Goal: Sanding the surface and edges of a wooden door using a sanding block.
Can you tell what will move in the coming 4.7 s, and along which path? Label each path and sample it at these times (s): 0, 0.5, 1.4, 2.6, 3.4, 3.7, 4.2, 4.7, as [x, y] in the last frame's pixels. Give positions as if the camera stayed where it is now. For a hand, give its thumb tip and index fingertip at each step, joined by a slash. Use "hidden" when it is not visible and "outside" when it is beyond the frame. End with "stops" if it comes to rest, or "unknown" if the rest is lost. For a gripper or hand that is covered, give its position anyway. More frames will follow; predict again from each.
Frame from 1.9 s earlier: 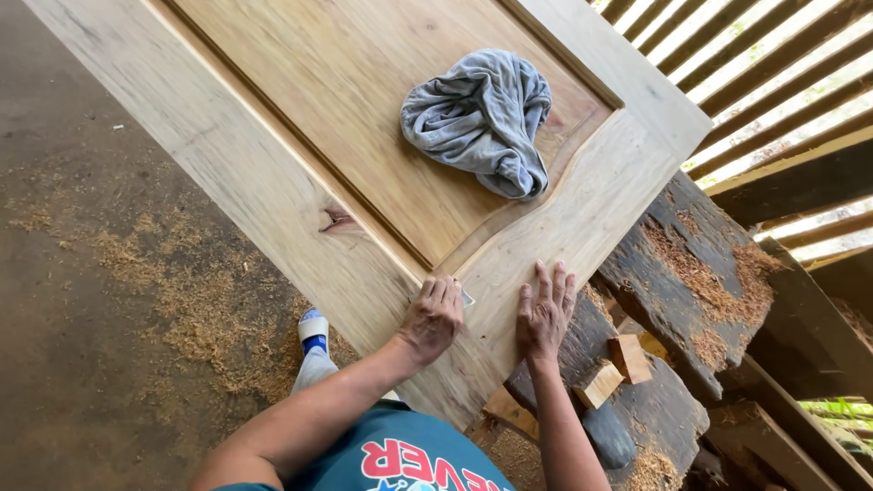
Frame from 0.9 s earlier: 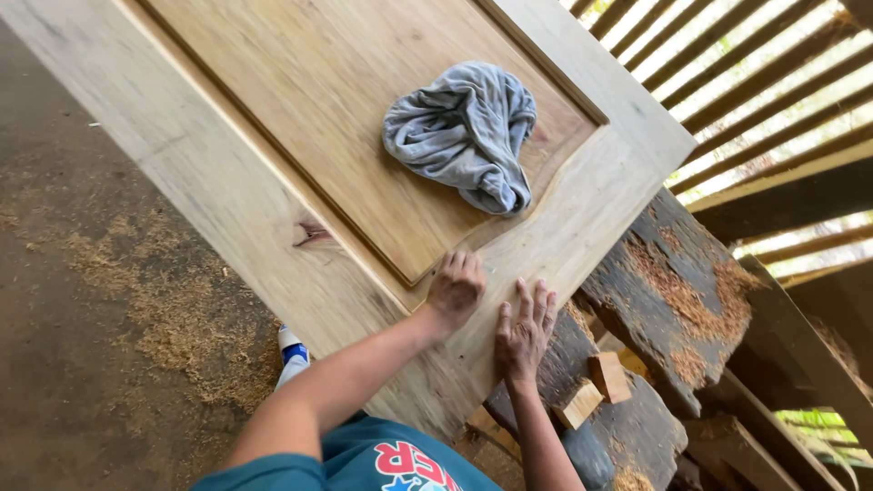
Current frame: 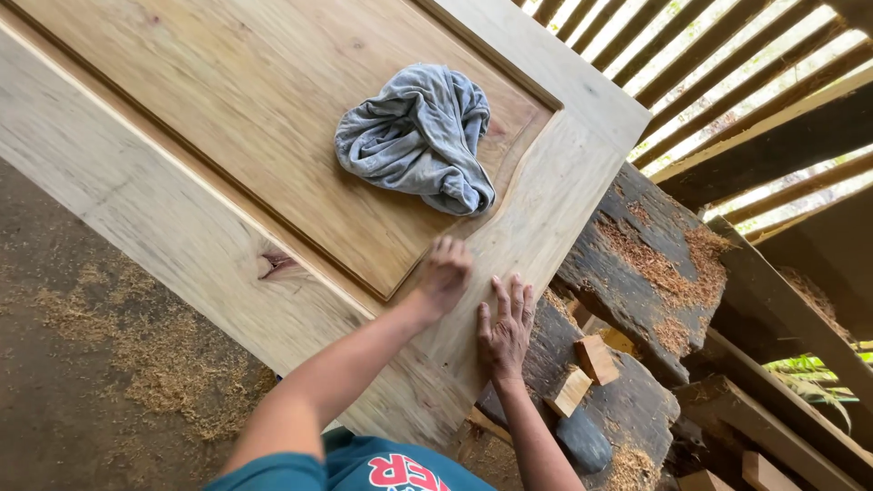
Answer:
small folded piece of sandpaper: hidden [441, 303] [403, 340] [420, 289] [411, 317] [439, 278] [437, 292] [434, 292]
left hand: [467, 260]/[465, 260] [443, 292]/[441, 287] [387, 339]/[397, 323] [416, 291]/[412, 299] [402, 315]/[402, 321] [431, 280]/[428, 287] [429, 291]/[428, 292] [429, 290]/[428, 292]
right hand: [481, 305]/[493, 278] [474, 274]/[481, 249] [429, 300]/[425, 282] [455, 295]/[463, 271] [458, 295]/[468, 271] [459, 292]/[468, 270] [468, 292]/[472, 273] [482, 294]/[484, 276]

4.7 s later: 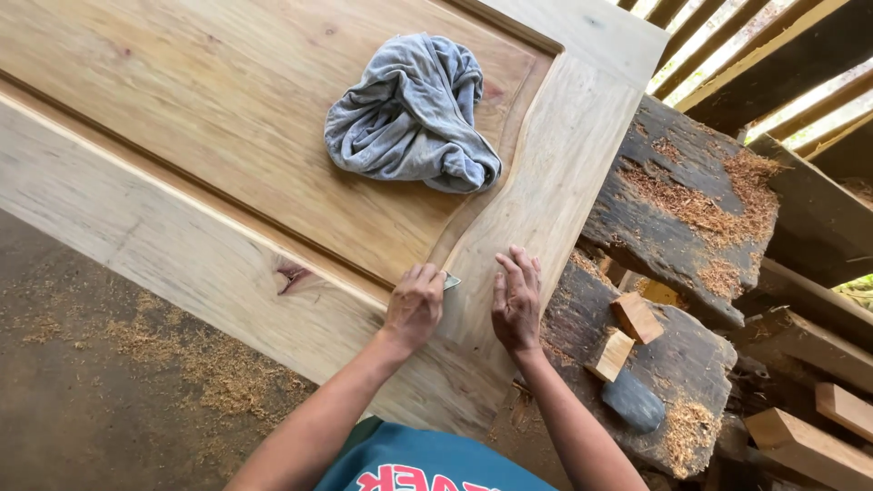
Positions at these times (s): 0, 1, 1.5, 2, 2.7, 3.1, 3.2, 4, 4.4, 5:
small folded piece of sandpaper: [449, 281] [508, 187] [504, 207] [522, 172] [518, 180] [535, 103] [536, 112] [538, 108] [557, 66] [570, 62]
left hand: [443, 280]/[443, 282] [501, 199]/[497, 201] [494, 208]/[495, 208] [520, 177]/[519, 177] [514, 184]/[513, 173] [533, 105]/[530, 112] [533, 115]/[530, 121] [532, 107]/[532, 98] [544, 83]/[547, 78] [557, 70]/[558, 71]
right hand: [498, 275]/[496, 256] [514, 270]/[512, 249] [518, 268]/[524, 245] [546, 215]/[572, 191] [546, 219]/[575, 192] [549, 215]/[582, 194] stops

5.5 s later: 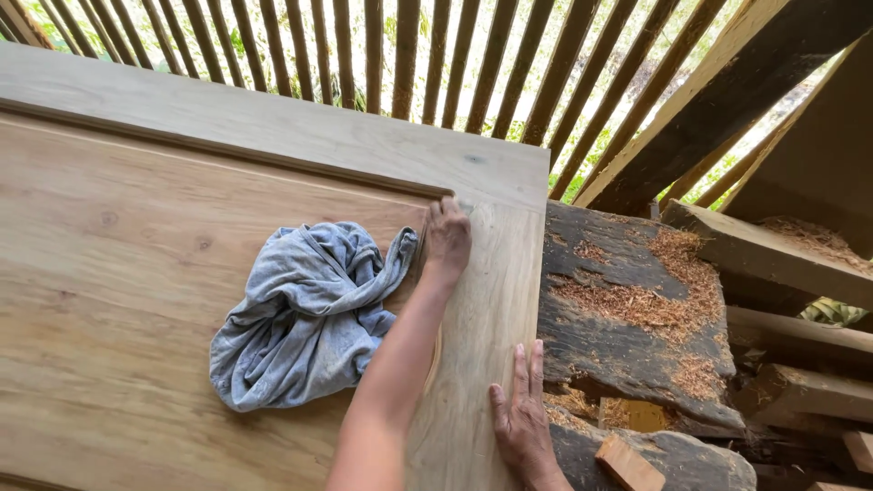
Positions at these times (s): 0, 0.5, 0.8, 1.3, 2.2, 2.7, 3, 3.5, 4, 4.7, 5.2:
small folded piece of sandpaper: [462, 207] [460, 230] [461, 206] [453, 331] [411, 426] [433, 375] [443, 296] [405, 442] [396, 465] outside outside
left hand: [458, 218]/[458, 219] [453, 237]/[456, 226] [459, 207]/[455, 214] [446, 346]/[442, 318] [401, 443]/[404, 418] [428, 385]/[426, 366] [441, 312]/[434, 299] [399, 455]/[404, 426] [393, 486]/[389, 460] outside outside
right hand: [496, 387]/[519, 349] [497, 388]/[521, 349] [498, 386]/[522, 348] [499, 388]/[524, 349] [486, 390]/[511, 349] [485, 389]/[510, 348] [488, 389]/[513, 347] [483, 394]/[508, 354] [482, 386]/[505, 347] outside [408, 466]/[393, 430]

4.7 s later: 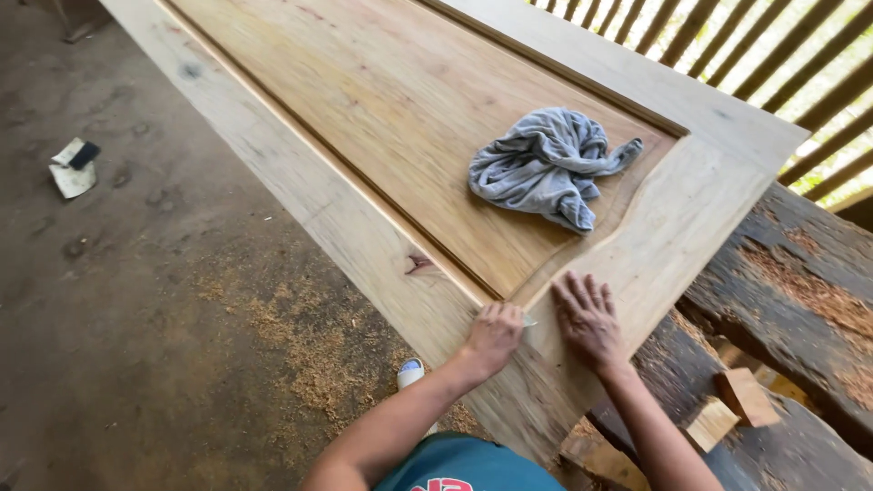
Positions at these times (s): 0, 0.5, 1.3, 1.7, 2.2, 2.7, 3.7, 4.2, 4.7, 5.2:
small folded piece of sandpaper: [525, 321] [535, 299] [563, 274] [451, 312] [446, 319] [410, 310] [525, 276] [499, 297] [511, 288] [511, 289]
left hand: [515, 326]/[514, 320] [523, 302]/[527, 284] [550, 275]/[555, 256] [446, 325]/[451, 310] [445, 326]/[449, 310] [412, 311]/[420, 304] [515, 283]/[516, 290] [489, 296]/[489, 295] [504, 298]/[500, 295] [505, 301]/[499, 299]
right hand: [557, 309]/[553, 280] [569, 263]/[569, 241] [618, 245]/[623, 226] [515, 290]/[523, 266] [537, 284]/[535, 268] [499, 319]/[498, 299] [554, 289]/[562, 273] stops

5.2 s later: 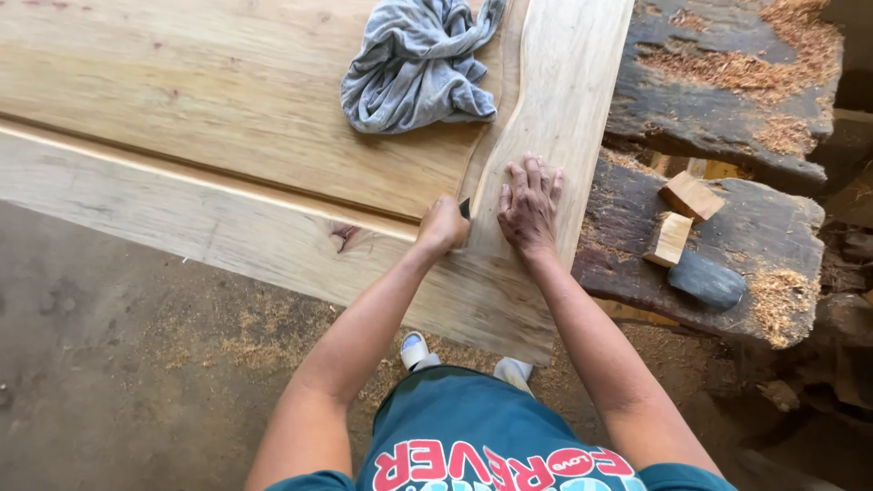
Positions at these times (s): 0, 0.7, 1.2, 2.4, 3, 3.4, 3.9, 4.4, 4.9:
small folded piece of sandpaper: [464, 210] [461, 225] [452, 228] [482, 144] [460, 181] [458, 224] [453, 241] stops
left hand: [464, 225]/[458, 225] [454, 245]/[448, 233] [450, 242]/[442, 229] [482, 148]/[473, 143] [466, 189]/[454, 181] [448, 237]/[444, 226] [440, 236]/[445, 239] [442, 237]/[445, 242] [434, 231]/[448, 239]

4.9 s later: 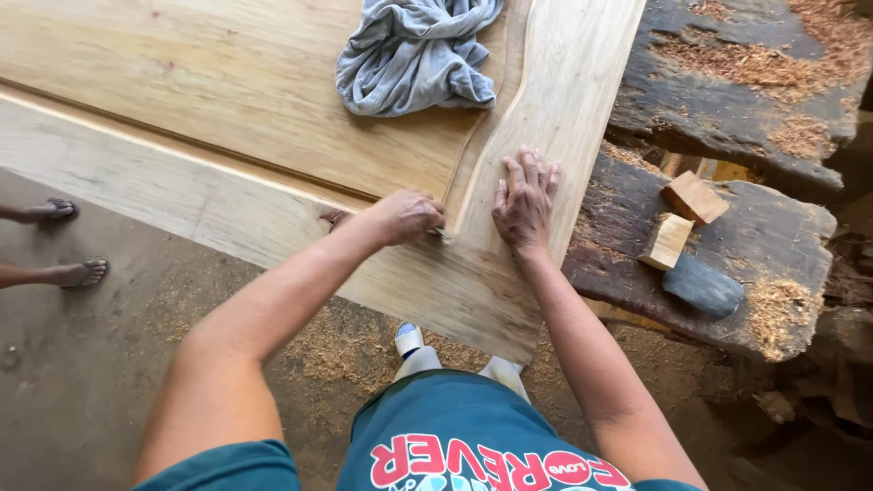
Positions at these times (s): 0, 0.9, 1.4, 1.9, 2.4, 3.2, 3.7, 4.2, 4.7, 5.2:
small folded piece of sandpaper: [441, 233] [434, 232] [441, 236] [427, 230] [446, 210] [435, 221] [417, 216] [380, 206] [396, 229] [418, 236]
left hand: [425, 220]/[440, 229] [416, 223]/[436, 229] [422, 226]/[442, 233] [413, 222]/[433, 230] [442, 217]/[445, 222] [428, 219]/[433, 220] [405, 211]/[410, 213] [371, 205]/[380, 206] [389, 238]/[391, 211] [416, 237]/[411, 213]
right hand: [503, 182]/[506, 158] [500, 181]/[503, 158] [501, 181]/[503, 158] [501, 181]/[503, 157] [500, 180]/[502, 156] [498, 181]/[500, 160] [479, 194]/[474, 172] [454, 271]/[444, 242] [459, 283]/[448, 247] [493, 203]/[482, 181]

